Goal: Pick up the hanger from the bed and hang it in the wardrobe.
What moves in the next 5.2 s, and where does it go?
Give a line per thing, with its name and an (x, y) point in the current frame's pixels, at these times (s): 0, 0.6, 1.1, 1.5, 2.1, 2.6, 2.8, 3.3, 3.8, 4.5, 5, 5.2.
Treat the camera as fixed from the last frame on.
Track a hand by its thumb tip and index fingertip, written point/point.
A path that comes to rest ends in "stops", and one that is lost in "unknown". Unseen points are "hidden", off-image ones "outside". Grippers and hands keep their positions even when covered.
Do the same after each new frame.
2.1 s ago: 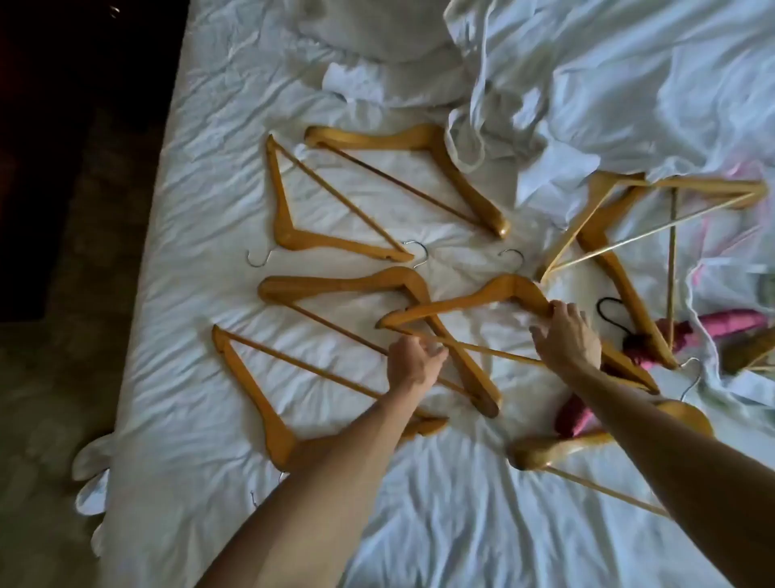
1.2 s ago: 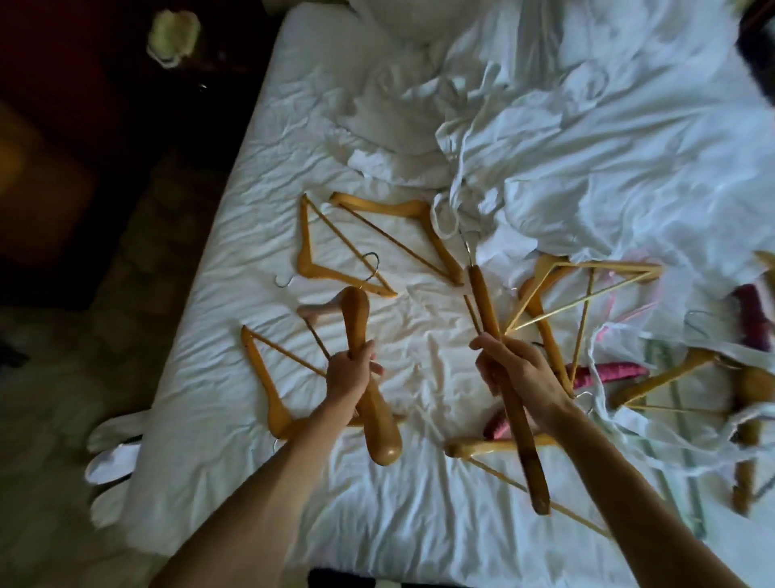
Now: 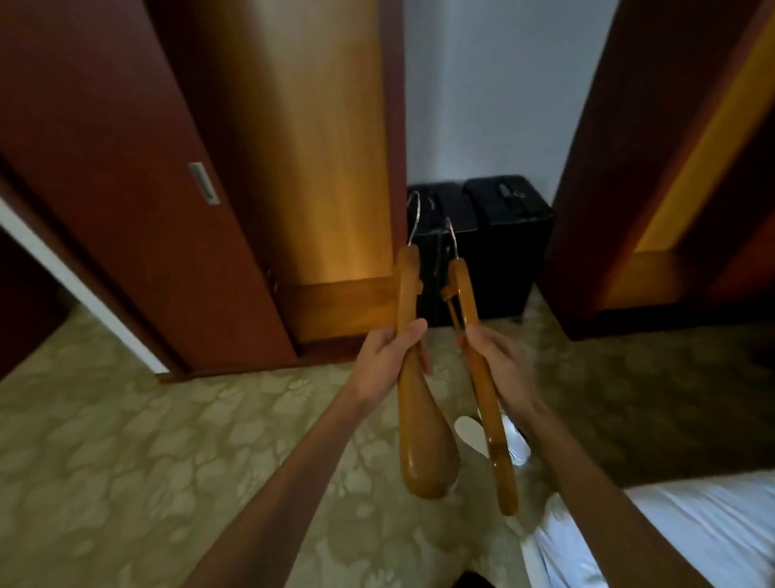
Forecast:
wide-shouldered wooden hanger: (413, 352) (336, 196) (312, 77) (322, 14) outside outside outside hidden hidden hidden hidden hidden
slim wooden hanger: (477, 358) (364, 176) (338, 67) (340, 6) outside outside outside hidden hidden hidden hidden hidden
left hand: (422, 322)/(430, 361) (338, 174)/(345, 191) (311, 52)/(318, 69) outside/(323, 3) outside outside (335, 20)/(334, 33) (379, 229)/(371, 228) (322, 381)/(324, 382) (315, 571)/(307, 572) outside outside
right hand: (470, 327)/(455, 351) (357, 161)/(354, 180) (336, 48)/(331, 65) outside unknown

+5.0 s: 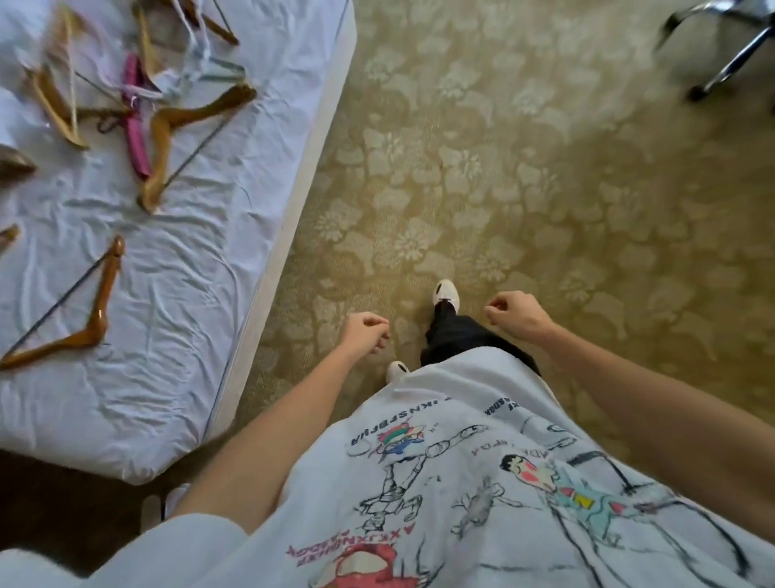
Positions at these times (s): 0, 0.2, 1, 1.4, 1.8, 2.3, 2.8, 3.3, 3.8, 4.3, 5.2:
wide-shouldered wooden hanger: (148, 51) (148, 51) (148, 51) (148, 51) (148, 51) (148, 51) (148, 51) (166, 36) (153, 17) outside outside
slim wooden hanger: (200, 18) (200, 18) (200, 18) (200, 18) (200, 18) (197, 17) outside outside outside outside outside
white fabric strap: (182, 67) (182, 67) (182, 67) (182, 67) (182, 67) (165, 57) (139, 58) (149, 59) (149, 59) outside outside
left hand: (380, 331)/(387, 331) (405, 216)/(411, 214) (285, 68)/(289, 69) outside outside outside (74, 16)/(70, 21) (152, 17)/(148, 33) outside/(145, 9) outside outside
right hand: (486, 310)/(488, 319) (505, 243)/(508, 256) outside outside outside outside outside outside outside outside outside

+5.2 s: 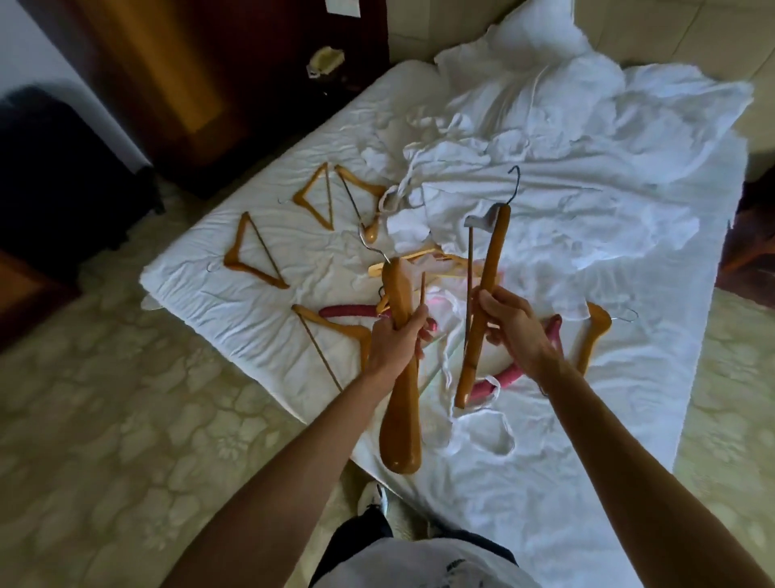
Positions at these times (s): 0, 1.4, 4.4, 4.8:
wide-shouldered wooden hanger: (401, 352) outside outside outside
slim wooden hanger: (484, 297) outside hidden hidden
left hand: (423, 304)/(428, 328) outside outside outside
right hand: (481, 295)/(470, 301) outside unknown

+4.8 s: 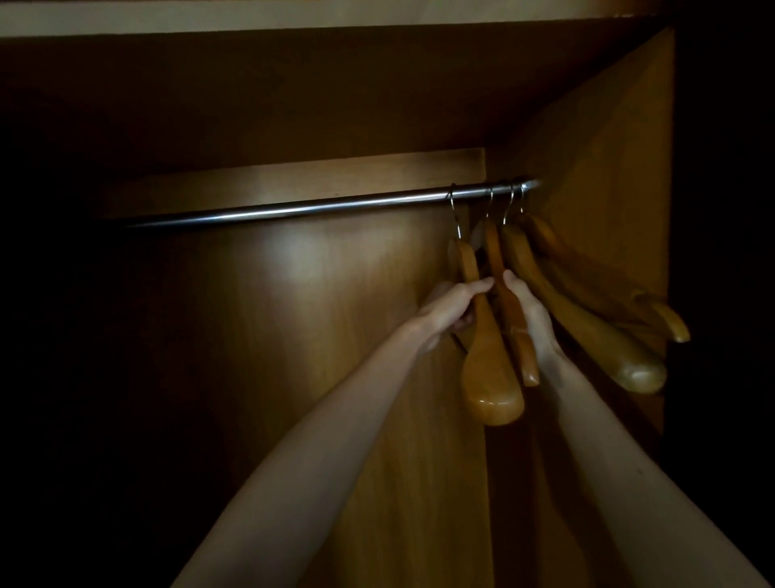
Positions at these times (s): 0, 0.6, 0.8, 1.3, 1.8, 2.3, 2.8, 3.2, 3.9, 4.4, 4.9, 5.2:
left hand: (494, 279)/(495, 304) (494, 420)/(495, 439) (566, 558)/(557, 584) outside unknown

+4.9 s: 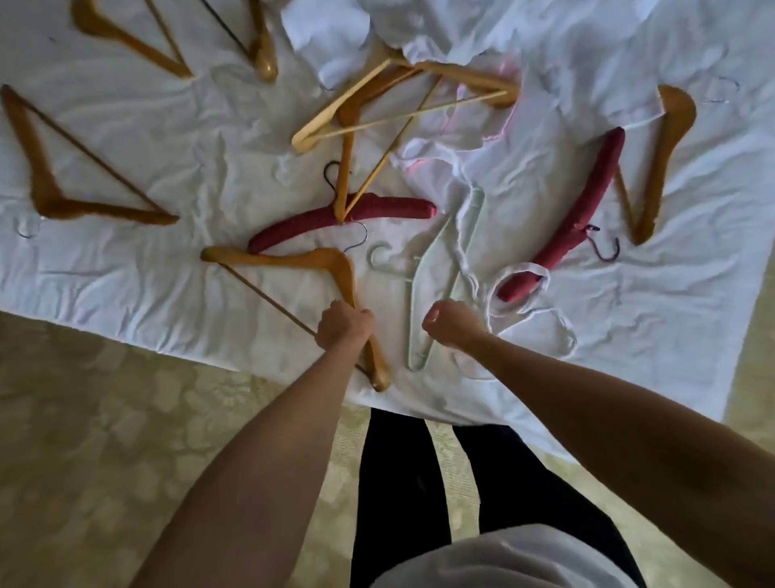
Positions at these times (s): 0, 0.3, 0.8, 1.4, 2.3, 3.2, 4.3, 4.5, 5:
wide wooden hanger with worn end: (325, 281) (327, 282) (288, 293) (154, 425) outside outside hidden hidden hidden
pale green plastic hanger: (438, 276) (435, 279) (400, 296) (257, 343) outside outside hidden hidden hidden
left hand: (366, 311)/(350, 318) (365, 304)/(348, 309) (304, 278)/(319, 309) (109, 389)/(151, 407) outside outside unknown
right hand: (428, 320)/(430, 329) (400, 312)/(414, 312) (381, 310)/(386, 333) (214, 384)/(221, 423) outside outside unknown

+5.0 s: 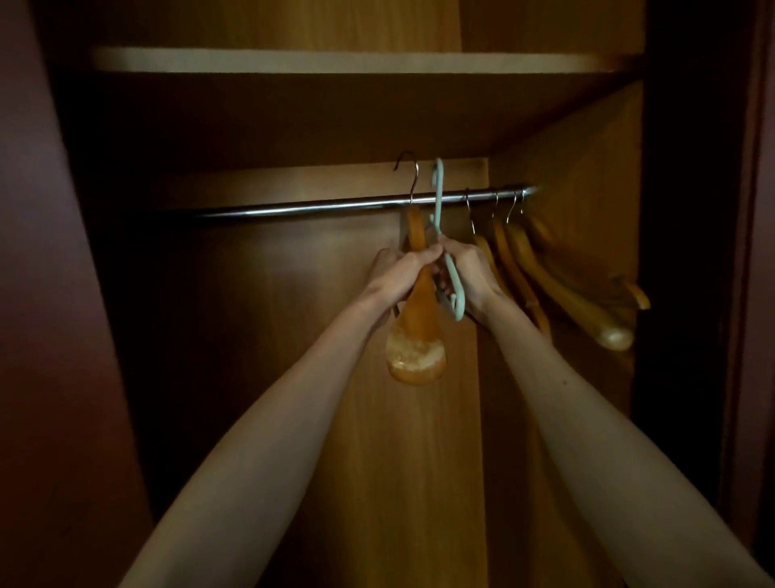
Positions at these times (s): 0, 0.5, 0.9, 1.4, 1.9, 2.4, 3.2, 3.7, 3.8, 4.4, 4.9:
wide wooden hanger with worn end: (418, 297) (435, 287) (468, 297) (437, 312) hidden hidden hidden hidden hidden hidden hidden
pale green plastic hanger: (446, 249) (457, 253) (467, 231) (471, 294) hidden hidden hidden hidden hidden hidden hidden
left hand: (440, 248)/(438, 270) (454, 249)/(456, 264) (476, 254)/(476, 286) (518, 501)/(515, 518) outside outside unknown
right hand: (441, 239)/(428, 263) (454, 247)/(439, 258) (479, 283)/(466, 289) (538, 501)/(527, 495) outside unknown

